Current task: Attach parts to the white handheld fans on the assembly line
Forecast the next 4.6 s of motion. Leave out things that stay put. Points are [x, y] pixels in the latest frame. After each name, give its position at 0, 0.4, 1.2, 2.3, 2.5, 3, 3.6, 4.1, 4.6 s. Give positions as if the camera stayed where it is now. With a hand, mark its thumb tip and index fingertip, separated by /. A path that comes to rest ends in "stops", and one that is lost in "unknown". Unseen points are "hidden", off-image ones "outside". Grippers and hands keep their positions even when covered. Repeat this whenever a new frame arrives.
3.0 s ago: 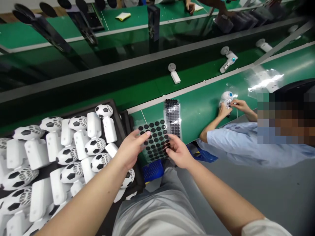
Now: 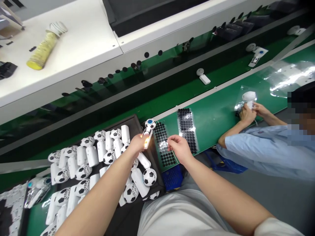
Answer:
white soccer-ball handheld fan: [149, 133] [156, 147] [153, 157] [154, 159] [155, 161] [156, 161] [157, 161] [159, 166] [159, 165]
small black round pad: [167, 142] [177, 147] [154, 169] [155, 173] [157, 176] [158, 176] [158, 177] stops
left hand: [149, 134]/[148, 135] [159, 161]/[156, 147] [156, 172]/[151, 152] [158, 173]/[152, 156] [160, 175]/[153, 158] [158, 176]/[155, 157] [160, 177]/[156, 160] [162, 181]/[157, 163] [161, 180]/[157, 161]
right hand: [167, 141]/[168, 142] [178, 147]/[179, 148] [157, 169]/[157, 171] [162, 174]/[158, 178] [162, 175]/[160, 182] [162, 173]/[162, 183] [163, 175]/[165, 186] [164, 179]/[167, 187] [165, 175]/[168, 182]

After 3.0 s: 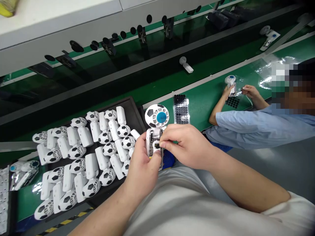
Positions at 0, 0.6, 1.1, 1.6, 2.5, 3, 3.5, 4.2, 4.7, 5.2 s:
white soccer-ball handheld fan: [156, 132] [157, 132] [159, 136] [159, 135] [144, 96] [148, 84] stops
small black round pad: hidden hidden hidden hidden hidden hidden hidden [162, 109] [162, 110] [170, 114]
left hand: [157, 147]/[154, 132] [158, 148]/[154, 135] [160, 151]/[156, 137] [160, 151]/[155, 135] [145, 99]/[145, 99] [146, 84]/[142, 83] [144, 112]/[143, 107] [161, 109]/[162, 112] [163, 109]/[161, 114] [122, 110]/[130, 107]
right hand: [162, 143]/[162, 151] [162, 145]/[165, 153] [163, 148]/[166, 155] [164, 147]/[167, 151] [172, 139]/[172, 140] [164, 132]/[166, 127] [153, 110]/[155, 107] [163, 109]/[162, 108] [164, 110]/[162, 111] [173, 113]/[171, 115]

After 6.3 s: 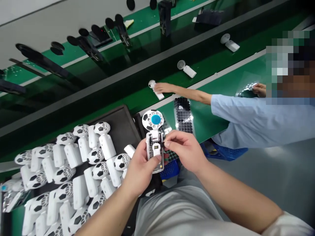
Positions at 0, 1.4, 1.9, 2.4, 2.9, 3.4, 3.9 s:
white soccer-ball handheld fan: [155, 138] outside outside outside stops
white soccer-ball handheld fan: [130, 151] [130, 151] [130, 151] [130, 151] [143, 159] [160, 164] [159, 179]
small black round pad: [164, 142] hidden hidden [170, 161] [198, 158] [163, 185] [160, 213]
left hand: [163, 154]/[157, 140] outside unknown

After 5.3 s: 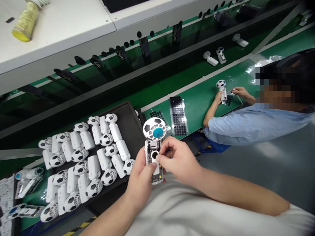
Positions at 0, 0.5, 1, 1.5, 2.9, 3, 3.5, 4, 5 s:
white soccer-ball handheld fan: [155, 147] [154, 144] [152, 143] [151, 139] [147, 144] [147, 142] [150, 140] [151, 138] [153, 139]
small black round pad: [155, 155] [153, 154] [152, 153] [153, 150] [150, 152] [151, 152] [152, 149] stops
left hand: [156, 161]/[156, 148] [155, 159]/[155, 146] [152, 153]/[155, 147] [153, 151]/[150, 137] [149, 154]/[144, 140] [150, 151]/[146, 140] [153, 150]/[148, 137] [155, 149]/[153, 140] [155, 152]/[154, 143]
right hand: [157, 159]/[162, 156] [153, 155]/[164, 149] [158, 148]/[164, 143] [154, 152]/[157, 143] [165, 140]/[175, 145] [158, 147]/[169, 143] [156, 150]/[158, 146] [158, 147]/[152, 150] [159, 148]/[156, 155]

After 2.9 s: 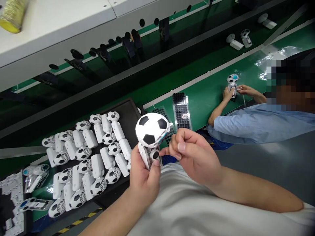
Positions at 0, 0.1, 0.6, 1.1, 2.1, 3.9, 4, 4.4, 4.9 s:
white soccer-ball handheld fan: [152, 146] [152, 144] [156, 141] [157, 138] [157, 140] [147, 144] [154, 155] [151, 75] [156, 74]
left hand: [155, 157]/[149, 143] [156, 155]/[151, 142] [159, 152]/[153, 139] [161, 152]/[158, 142] [161, 155]/[159, 144] [155, 151]/[157, 146] [160, 156]/[164, 151] [109, 163]/[103, 157] [112, 161]/[104, 156]
right hand: [174, 146]/[185, 151] [167, 153]/[178, 148] [163, 153]/[165, 149] [165, 151]/[159, 154] [165, 151]/[163, 160] [154, 175]/[151, 147] [158, 176]/[156, 148] [149, 96]/[152, 91] [149, 70]/[153, 74]

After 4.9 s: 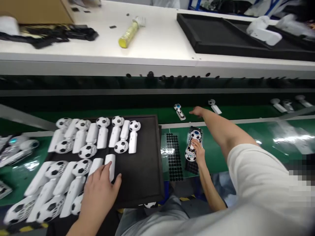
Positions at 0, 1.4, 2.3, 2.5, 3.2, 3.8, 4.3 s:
white soccer-ball handheld fan: [133, 136] [146, 140] [166, 146] [174, 149] [175, 152] [175, 153] [174, 155]
small black round pad: hidden hidden [176, 154] [180, 155] [180, 162] [180, 166] [179, 168]
left hand: [120, 172]/[111, 161] [154, 150]/[149, 147] [173, 158]/[168, 148] [181, 165]/[177, 152] [181, 167]/[176, 157] [179, 169]/[176, 159] [178, 172]/[174, 158]
right hand: [189, 101]/[189, 104] [175, 137]/[177, 135] [178, 152]/[179, 153] [182, 157]/[185, 160] [184, 164]/[187, 168] [184, 166]/[187, 171] [181, 168]/[184, 172]

